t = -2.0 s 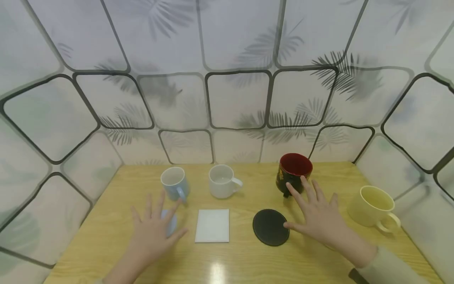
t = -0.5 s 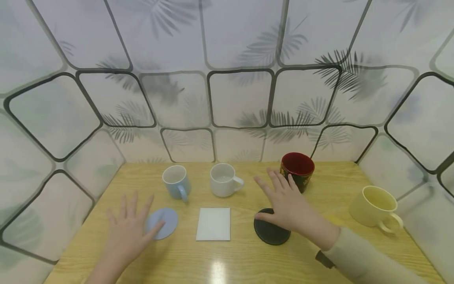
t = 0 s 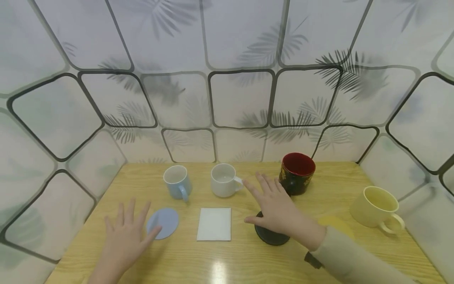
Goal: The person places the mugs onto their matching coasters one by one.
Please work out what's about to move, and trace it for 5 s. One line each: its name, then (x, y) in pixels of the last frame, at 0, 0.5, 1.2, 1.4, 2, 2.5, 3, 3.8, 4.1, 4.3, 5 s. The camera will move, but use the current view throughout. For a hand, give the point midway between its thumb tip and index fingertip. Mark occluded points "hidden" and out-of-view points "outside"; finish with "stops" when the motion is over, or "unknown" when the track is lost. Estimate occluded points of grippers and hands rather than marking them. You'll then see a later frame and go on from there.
left hand: (156, 214) (154, 218) (152, 222) (153, 224) stops
right hand: (244, 199) (230, 199) (217, 200) (213, 201) (204, 200) (199, 199) (193, 197) (188, 198) (186, 198) (184, 197) (184, 194)

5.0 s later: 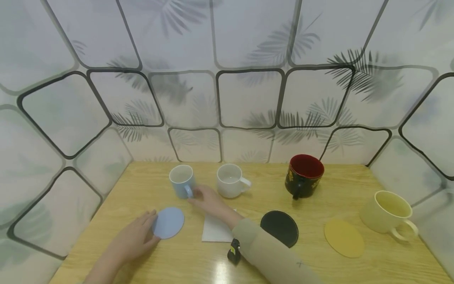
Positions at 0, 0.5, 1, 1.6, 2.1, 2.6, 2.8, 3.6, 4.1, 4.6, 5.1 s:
light blue mug: (183, 181) (183, 181) (183, 182) (183, 183) (186, 184) (188, 185) (187, 185) (181, 192) (176, 196) (172, 200) (169, 204)
right hand: (190, 194) (188, 196) (184, 196) (184, 199) (185, 202) (184, 202) (182, 204) (176, 211) (169, 218) (165, 222) (161, 226)

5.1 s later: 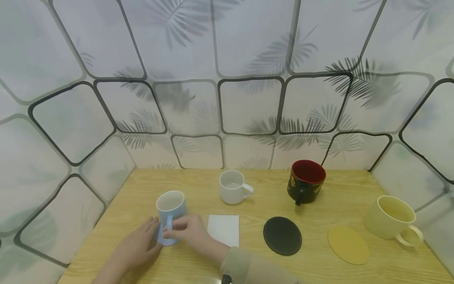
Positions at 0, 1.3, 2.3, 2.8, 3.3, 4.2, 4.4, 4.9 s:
light blue mug: (172, 209) (168, 216) (166, 219) stops
left hand: (163, 233) (162, 233) (163, 231) (162, 232) (162, 231) (160, 230) (159, 232) (153, 231)
right hand: (164, 231) (157, 241) (156, 244) (155, 244) (156, 245) (164, 243) (168, 240) (179, 230)

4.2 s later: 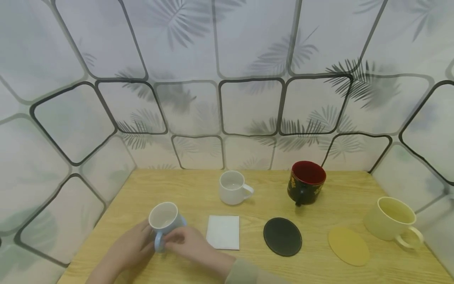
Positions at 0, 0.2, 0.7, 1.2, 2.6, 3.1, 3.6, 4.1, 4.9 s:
left hand: (161, 230) (159, 232) (153, 231) (147, 227) (159, 219) (169, 218) (181, 222) (191, 226) (203, 232)
right hand: (164, 243) (168, 241) (179, 230) (187, 220) (208, 200) (216, 196) (225, 191) (236, 185) (250, 184)

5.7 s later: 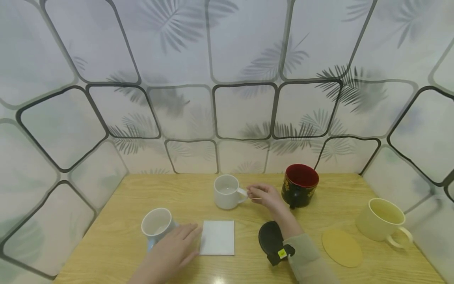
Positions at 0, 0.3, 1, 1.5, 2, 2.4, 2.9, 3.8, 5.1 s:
right hand: (248, 188) (250, 188) (247, 191) (245, 193) (242, 193) (242, 193) (240, 194) (236, 197) (233, 198)

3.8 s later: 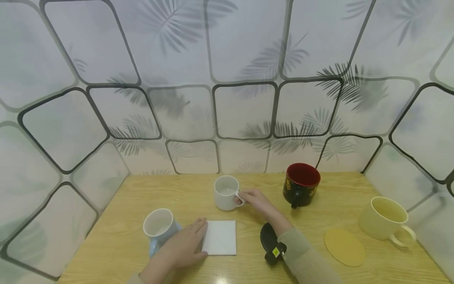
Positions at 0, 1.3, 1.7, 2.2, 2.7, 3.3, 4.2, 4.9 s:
white mug: (227, 193) (226, 194) (227, 194) (229, 195) (230, 198) (230, 203) (229, 210) (226, 217)
right hand: (237, 197) (234, 198) (236, 198) (236, 201) (236, 206) (235, 210) (230, 219) (225, 229)

